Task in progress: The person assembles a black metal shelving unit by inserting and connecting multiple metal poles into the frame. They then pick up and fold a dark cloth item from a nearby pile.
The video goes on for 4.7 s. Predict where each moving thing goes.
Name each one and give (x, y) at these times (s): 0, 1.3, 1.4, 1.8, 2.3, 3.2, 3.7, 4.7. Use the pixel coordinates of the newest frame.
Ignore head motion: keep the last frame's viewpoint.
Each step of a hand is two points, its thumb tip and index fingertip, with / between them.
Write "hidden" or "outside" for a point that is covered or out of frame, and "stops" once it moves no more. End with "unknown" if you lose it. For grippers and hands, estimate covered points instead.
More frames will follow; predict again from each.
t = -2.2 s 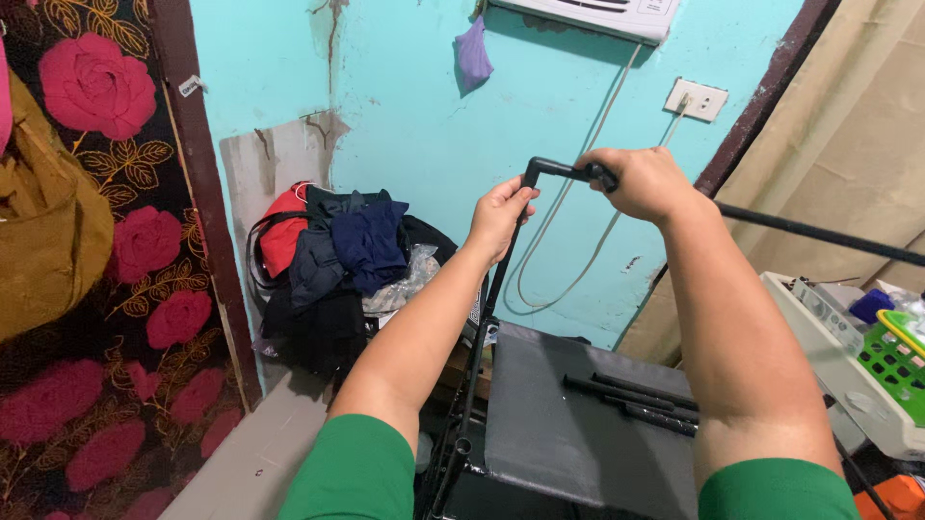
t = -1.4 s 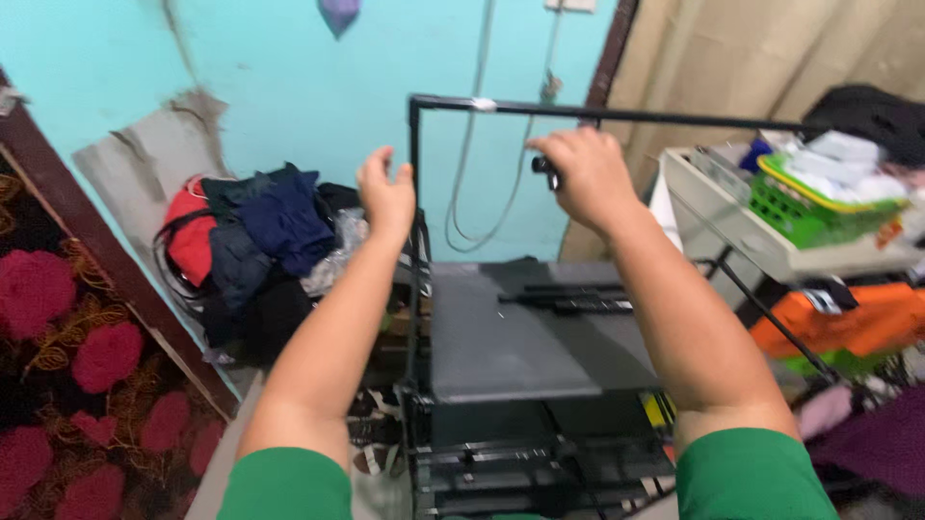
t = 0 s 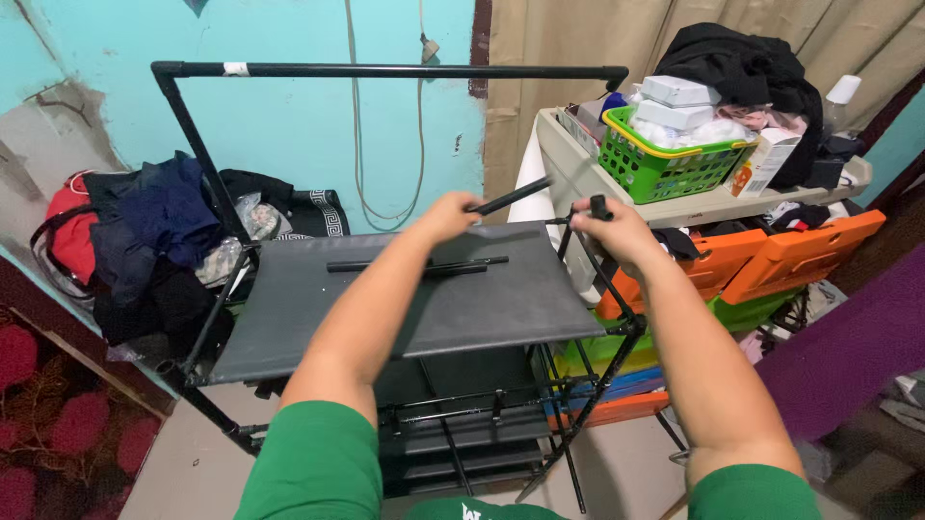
long black crossbar with elbow ends: (390, 69) (390, 69) (390, 69) (390, 69) (390, 69) (389, 37) (403, 34) (425, 20)
small black plastic connector: (598, 208) (694, 117) (695, 116) (669, 124) (657, 125) (638, 124) (637, 120) (643, 116)
short thick black pole: (509, 198) (659, 135) (661, 134) (647, 143) (638, 143) (647, 128) (646, 124) (652, 119)
left hand: (478, 218)/(483, 209) (595, 214)/(586, 208) (596, 215)/(587, 209) (599, 219)/(588, 212) (597, 221)/(588, 214) (638, 40)/(630, 33) (645, 44)/(640, 40) (651, 36)/(641, 36)
right hand: (575, 221)/(574, 207) (672, 123)/(674, 119) (670, 123)/(672, 117) (651, 132)/(656, 122) (643, 132)/(650, 119) (619, 129)/(628, 115) (619, 128)/(623, 115) (624, 122)/(624, 102)

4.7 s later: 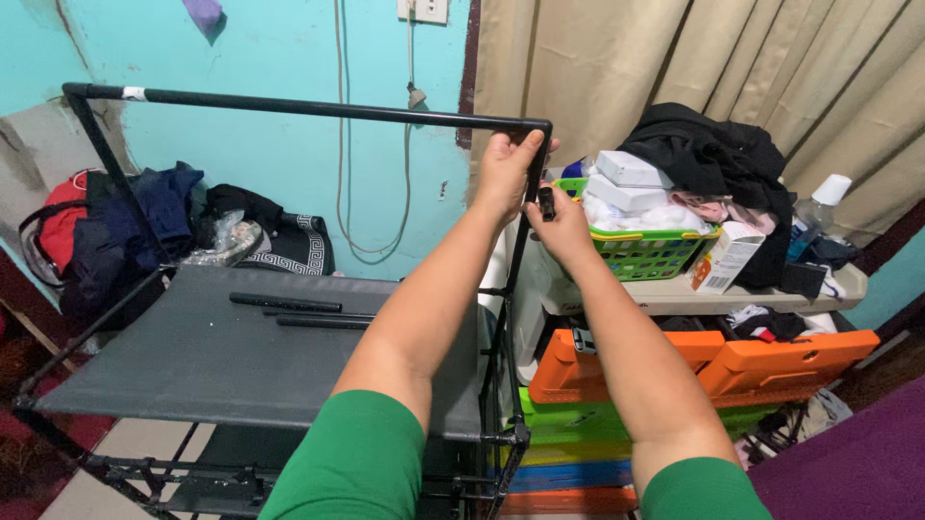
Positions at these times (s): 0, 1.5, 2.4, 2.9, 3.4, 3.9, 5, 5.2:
long black crossbar with elbow ends: (309, 107) (299, 110) (316, 135) (316, 135) (316, 135) hidden hidden hidden
small black plastic connector: (546, 204) (560, 130) (573, 141) (590, 199) (478, 276) (462, 342) outside outside
short thick black pole: (526, 214) (529, 200) (530, 210) (555, 218) stops
pair of short black poles with white sticker: (306, 312) (306, 312) (306, 312) (306, 312) (292, 317) (251, 353) outside outside
short thin black rod: (337, 315) (337, 315) (337, 315) (337, 315) (337, 315) (223, 354) outside outside
left hand: (538, 134)/(535, 132) (520, 216)/(527, 202) (522, 237)/(519, 210) (453, 262)/(460, 246) (365, 330)/(371, 305) (358, 348)/(362, 325) (287, 510)/(295, 491) (251, 514)/(261, 494)
right hand: (526, 208)/(531, 188) (532, 133)/(534, 117) (544, 144)/(550, 127) (560, 201)/(566, 195) (465, 297)/(466, 281) (453, 342)/(454, 326) outside/(301, 513) outside/(280, 510)

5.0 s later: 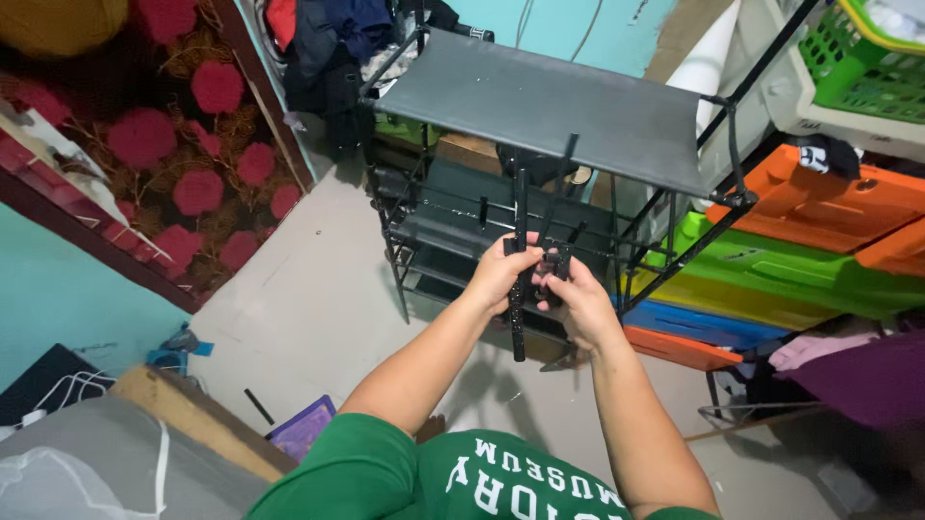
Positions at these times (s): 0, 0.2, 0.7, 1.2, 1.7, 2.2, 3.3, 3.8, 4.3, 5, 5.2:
small black plastic connector: (558, 266) (542, 258) (469, 221) (423, 204) (431, 185) (415, 176) (400, 196) (500, 210) (508, 278) (525, 301) (546, 297)
pair of short black poles with white sticker: (519, 267) (468, 247) (297, 215) (221, 187) (234, 181) (235, 162) (205, 160) (322, 203) (452, 273) (462, 284) (468, 282)
short thin black rod: (554, 209) (519, 192) (376, 166) (318, 157) (334, 140) (326, 128) (324, 150) (462, 181) (483, 260) (503, 272) (526, 272)
left hand: (538, 250)/(537, 239) (514, 246)/(513, 234) (428, 238)/(429, 223) (394, 229)/(394, 214) (390, 218)/(393, 204) (389, 215)/(392, 201) (377, 203)/(381, 194) (417, 234)/(413, 230) (488, 300)/(484, 292) (499, 303)/(499, 295) (503, 305)/(504, 297)
right hand: (550, 279)/(547, 256) (535, 274)/(532, 249) (465, 237)/(461, 225) (405, 216)/(403, 206) (410, 190)/(413, 181) (410, 170)/(398, 166) (398, 208)/(400, 189) (498, 228)/(492, 203) (506, 295)/(502, 280) (521, 313)/(518, 297) (545, 305)/(549, 289)

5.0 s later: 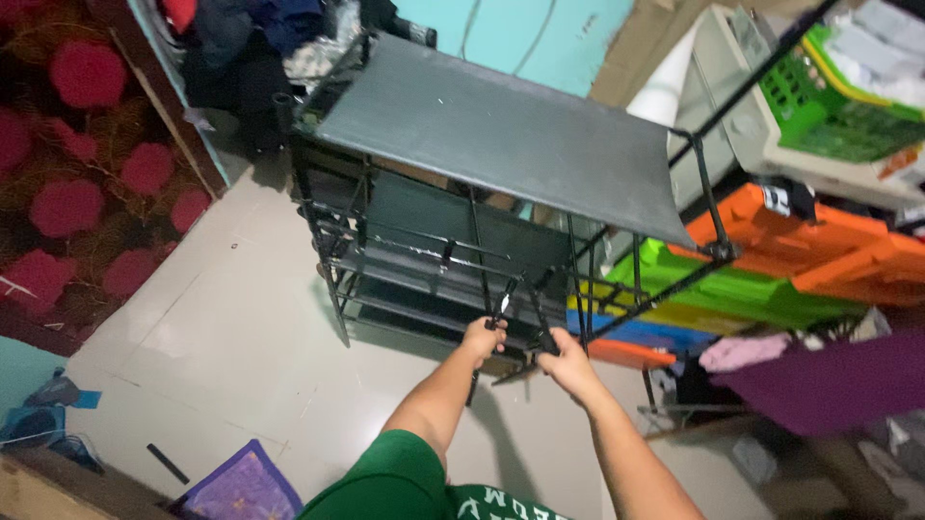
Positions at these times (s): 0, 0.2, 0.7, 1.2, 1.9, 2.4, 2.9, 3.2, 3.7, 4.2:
small black plastic connector: (546, 344) (564, 336) (594, 332) (583, 334) (533, 394) (548, 402) (570, 407) (648, 382) (661, 366) (667, 362)
pair of short black poles with white sticker: (490, 332) (493, 333) (493, 345) (507, 358) (498, 376) (503, 390) (513, 393) (515, 327) (572, 333) (570, 332)
short thin black rod: (545, 329) (559, 325) (594, 336) (580, 353) (536, 410) (564, 434) (595, 441) (636, 364) (656, 342) (663, 345)
pair of long black rods: hidden hidden hidden (582, 323) (484, 287) (464, 298) (435, 273) (414, 194) (458, 163) (437, 199)
left hand: (507, 331)/(507, 320) (513, 334)/(514, 325) (514, 340)/(510, 333) (526, 364)/(529, 348) (519, 377)/(515, 365) (523, 382)/(527, 372) (538, 387)/(545, 371) (549, 320)/(547, 303) (610, 335)/(607, 308) (605, 337)/(593, 305)
right hand: (541, 357)/(537, 337) (563, 345)/(568, 327) (591, 338)/(598, 332) (580, 341)/(585, 328) (532, 405)/(527, 386) (550, 420)/(547, 394) (569, 423)/(565, 396) (626, 393)/(625, 376) (636, 370)/(638, 349) (640, 360)/(639, 345)

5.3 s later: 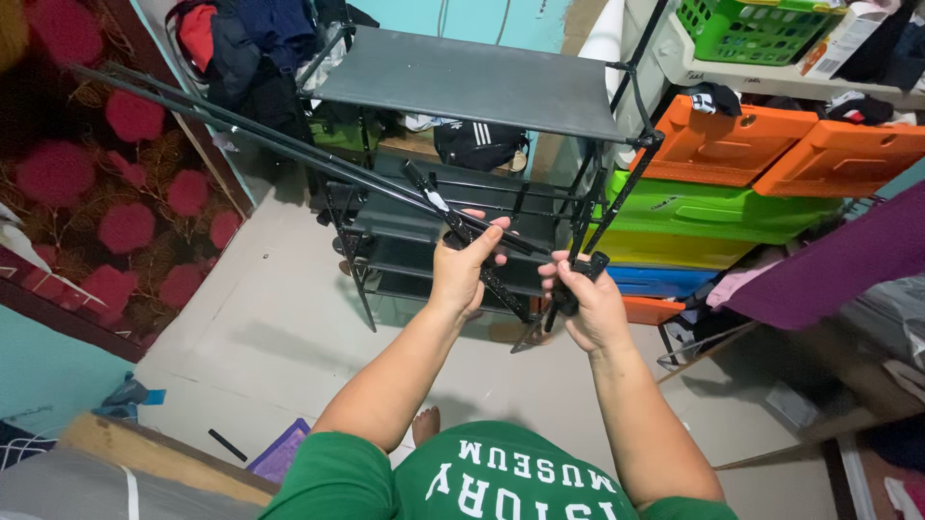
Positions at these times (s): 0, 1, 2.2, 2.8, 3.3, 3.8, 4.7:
small black plastic connector: (585, 270) (641, 248) (549, 280) (554, 301) (494, 203) (552, 218) (629, 129)
pair of short black poles with white sticker: (467, 241) (411, 218) (429, 233) (379, 210) (442, 217) (390, 210) (365, 125)
short thin black rod: (572, 253) (633, 233) (546, 276) (548, 303) (481, 201) (537, 208) (611, 109)
pair of long black rods: (340, 168) (406, 193) (457, 219) (371, 190) (439, 205) (512, 225) (619, 133)
left hand: (495, 230)/(481, 214) (434, 193)/(423, 171) (445, 206)/(445, 198) (405, 188)/(396, 178) (467, 209)/(462, 197) (415, 187)/(408, 168) (401, 105)/(394, 99)
right hand: (565, 267)/(560, 257) (609, 250)/(613, 239) (551, 248)/(550, 231) (534, 278)/(536, 279) (491, 219)/(484, 204) (540, 235)/(532, 223) (621, 144)/(622, 117)

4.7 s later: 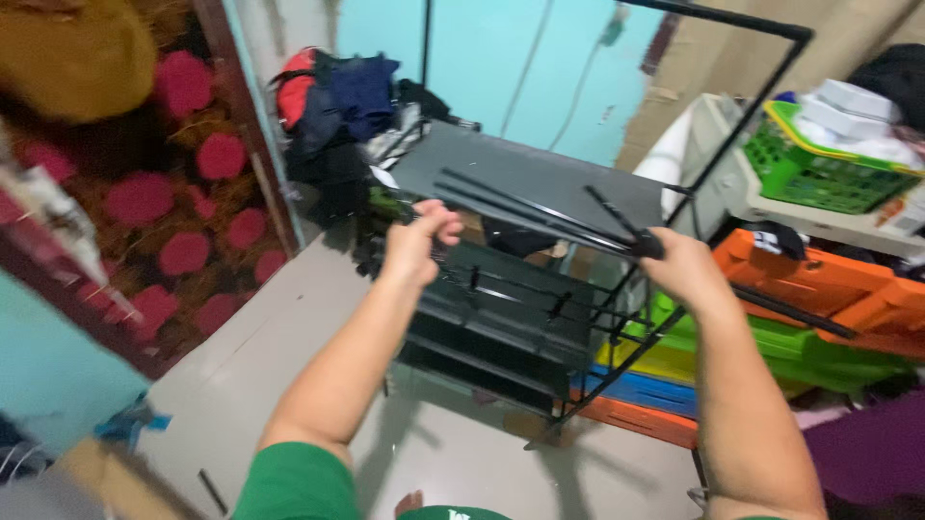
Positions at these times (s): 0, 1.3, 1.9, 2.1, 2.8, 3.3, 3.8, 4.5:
small black plastic connector: (647, 246) (634, 203) (610, 201) (607, 201) (601, 202) (599, 200) (544, 128) (510, 111)
pair of short black poles with white sticker: (412, 224) (435, 115) (432, 114) (437, 111) (462, 112) (420, 92) (452, 124) (481, 142)
short thin black rod: (629, 228) (605, 171) (587, 172) (577, 180) (572, 178) (586, 188) (619, 199) (619, 199)
pair of long black rods: (636, 248) (605, 190) (581, 197) (579, 194) (581, 198) (586, 201) (599, 213) (599, 213)
left hand: (445, 211)/(440, 205) (455, 112)/(451, 110) (455, 104)/(451, 105) (453, 115)/(452, 98) (477, 127)/(480, 110) (443, 92)/(434, 82) (469, 146)/(460, 135) (498, 166)/(489, 157)
right hand: (641, 258)/(641, 235) (627, 219)/(621, 215) (601, 216)/(601, 212) (596, 220)/(597, 212) (596, 218)/(599, 207) (600, 213)/(598, 202) (528, 137)/(531, 128) (494, 103)/(498, 113)

